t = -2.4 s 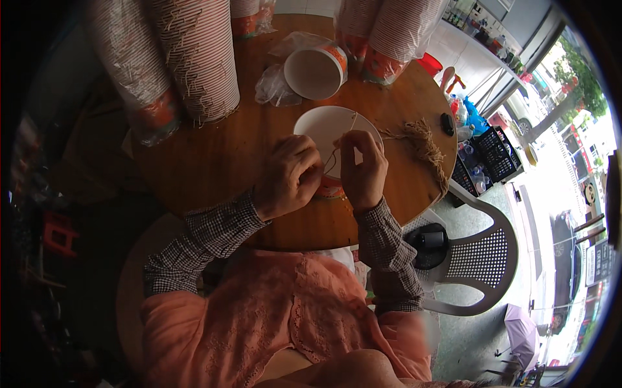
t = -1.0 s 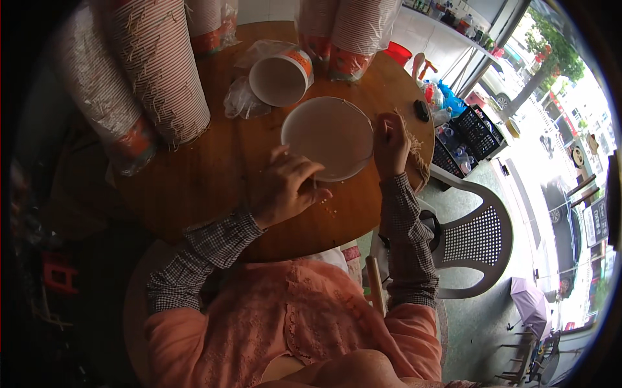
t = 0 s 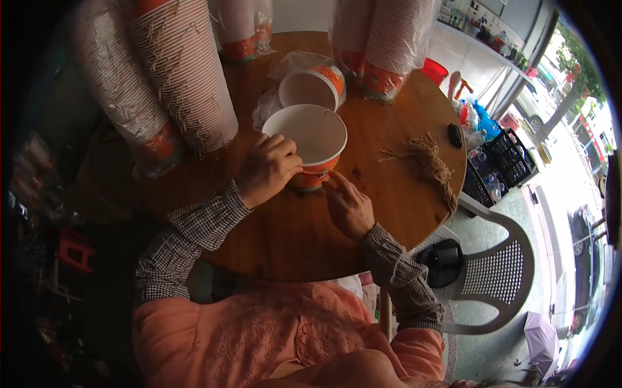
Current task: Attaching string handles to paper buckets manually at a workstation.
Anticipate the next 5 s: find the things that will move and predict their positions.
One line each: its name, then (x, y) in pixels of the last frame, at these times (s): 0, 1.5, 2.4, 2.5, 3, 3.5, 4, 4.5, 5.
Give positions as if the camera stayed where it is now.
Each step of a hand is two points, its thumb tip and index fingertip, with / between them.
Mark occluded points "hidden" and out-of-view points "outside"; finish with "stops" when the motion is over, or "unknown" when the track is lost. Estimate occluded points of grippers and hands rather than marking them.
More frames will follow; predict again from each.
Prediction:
orange paper bucket: (305, 145) outside hidden hidden hidden hidden hidden hidden hidden
orange paper bucket: (310, 89) (310, 89) (312, 98) (313, 94) (314, 95) (307, 110) (301, 111) stops
right hand: (335, 198)/(329, 183) (334, 158)/(329, 153) (334, 118)/(341, 117) (335, 115)/(343, 115) (341, 112)/(347, 108) (383, 139)/(382, 134) (399, 153)/(403, 154) (367, 158)/(367, 159) (337, 176)/(337, 176)

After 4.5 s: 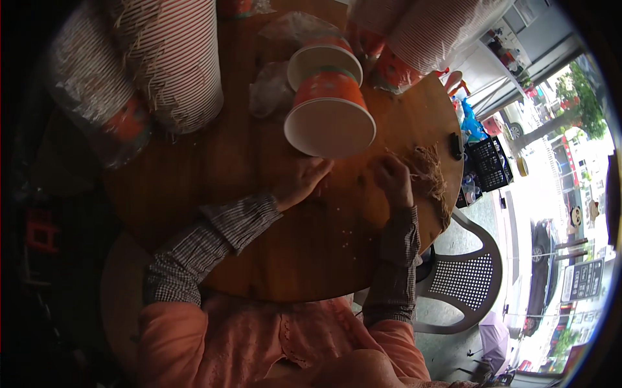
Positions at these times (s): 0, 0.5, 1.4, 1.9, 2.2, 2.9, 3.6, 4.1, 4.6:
orange paper bucket: (329, 113) (329, 113) (329, 113) (377, 117) (352, 114) (339, 119) (343, 123) stops
piece of twine: hidden (376, 158) (393, 179) (387, 180) (383, 180) (375, 180) stops
left hand: (333, 160)/(329, 175) (337, 172)/(335, 178) (340, 167)/(338, 164) (357, 167)/(367, 152) (348, 166)/(355, 148) (311, 160)/(311, 149) (316, 167)/(317, 154) (319, 167)/(322, 157) (317, 170)/(317, 163)
right hand: (376, 164)/(375, 164) (341, 180)/(341, 179) (347, 172)/(350, 167) (375, 171)/(373, 172) (412, 155)/(408, 152) (330, 170)/(326, 166) (325, 169)/(323, 165) stops

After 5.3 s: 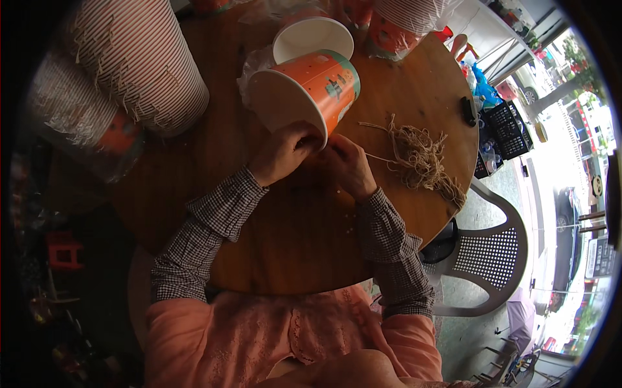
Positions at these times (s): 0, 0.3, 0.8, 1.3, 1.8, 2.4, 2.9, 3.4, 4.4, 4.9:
orange paper bucket: (304, 95) (289, 91) (284, 85) (285, 79) (274, 76) (281, 76) (284, 78) (284, 82) (292, 82) (294, 84)
piece of twine: (372, 156) (376, 156) (369, 146) (363, 137) (342, 140) (381, 129) (380, 129) (382, 125) (376, 129) (382, 129)
left hand: (317, 142)/(320, 132) (318, 138)/(319, 130) (332, 149)/(329, 145) (314, 142)/(312, 140) (306, 132)/(307, 131) (317, 130)/(318, 128) (322, 131)/(321, 123) (326, 136)/(325, 130) (330, 133)/(335, 126) (329, 133)/(329, 132)
right hand: (325, 149)/(322, 146) (329, 141)/(326, 142) (345, 141)/(342, 133) (419, 111)/(422, 114) (347, 128)/(344, 115) (327, 140)/(326, 122) (334, 129)/(330, 127) (343, 124)/(345, 133) (338, 139)/(338, 134) (349, 134)/(352, 137)

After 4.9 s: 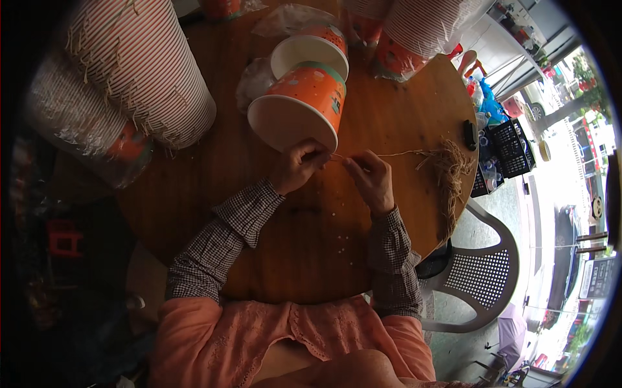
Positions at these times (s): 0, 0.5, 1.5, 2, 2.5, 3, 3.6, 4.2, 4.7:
piece of twine: (380, 156) (381, 156) (384, 158) (380, 160) (379, 160) (378, 161) (377, 160) (380, 159) (338, 155)
left hand: (329, 157)/(329, 156) (330, 157)/(332, 155) (336, 166)/(341, 165) (329, 156)/(335, 159) (330, 156)/(330, 153) (333, 162)/(336, 155) (325, 156)/(333, 160) (331, 158)/(334, 158) (323, 150)/(326, 149)
right hand: (347, 160)/(351, 162) (346, 158)/(345, 157) (345, 159)/(346, 155) (339, 163)/(340, 157) (341, 161)/(343, 157) (343, 161)/(343, 158) (338, 161)/(338, 155) (345, 158)/(344, 156) (351, 156)/(348, 157)

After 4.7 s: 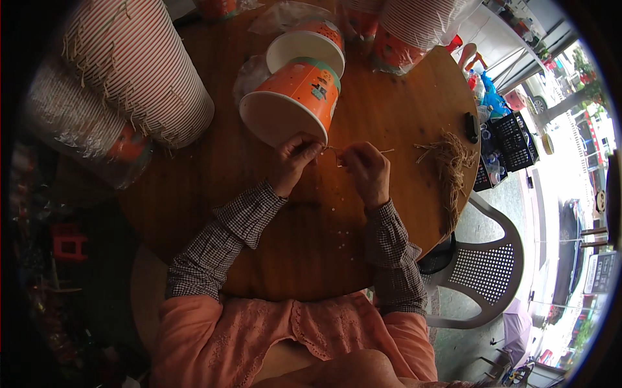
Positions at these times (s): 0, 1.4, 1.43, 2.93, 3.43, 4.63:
orange paper bucket: (292, 103) (295, 108) (294, 108) (283, 126) (285, 124) (281, 128)
piece of twine: (335, 149) (325, 162) (325, 162) (322, 155) (307, 177) (287, 183)
left hand: (320, 145)/(323, 144) (321, 149)/(326, 151) (323, 149)/(327, 150) (233, 127)/(231, 114) (234, 127)/(230, 116) (279, 177)/(276, 181)
right hand: (349, 150)/(346, 151) (318, 181)/(320, 177) (318, 184)/(318, 179) (373, 166)/(371, 158) (358, 151)/(353, 140) (305, 179)/(296, 177)

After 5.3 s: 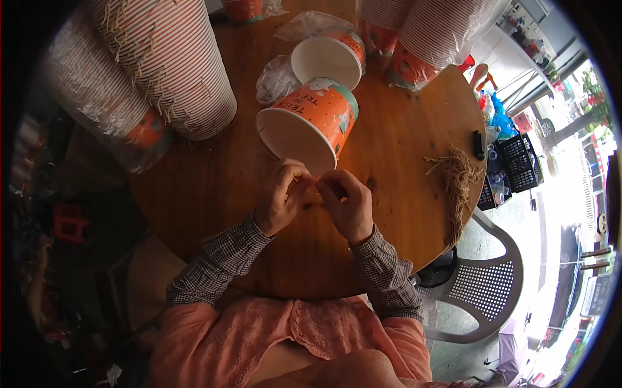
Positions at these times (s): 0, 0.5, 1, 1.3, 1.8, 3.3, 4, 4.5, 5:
orange paper bucket: (307, 125) (309, 126) (309, 126) (310, 125) (310, 124) (321, 123) (333, 121) (328, 117) (336, 138)
piece of twine: (315, 180) (314, 182) (316, 184) (317, 182) (325, 179) (327, 163) (324, 166) (328, 143) (335, 111)
left hand: (308, 180)/(307, 176) (307, 176)/(314, 186) (310, 179)/(309, 179) (313, 182)/(310, 181) (321, 178)/(321, 172) (320, 172)/(319, 153) (317, 164)/(311, 161) (316, 163)/(316, 162) (320, 134)/(317, 135)
right hand: (323, 184)/(327, 180) (324, 185)/(326, 182) (323, 188)/(327, 183) (326, 187)/(329, 183) (330, 186)/(333, 182) (334, 168)/(335, 166) (325, 176)/(327, 172) (321, 171)/(311, 153) (337, 171)/(334, 160)

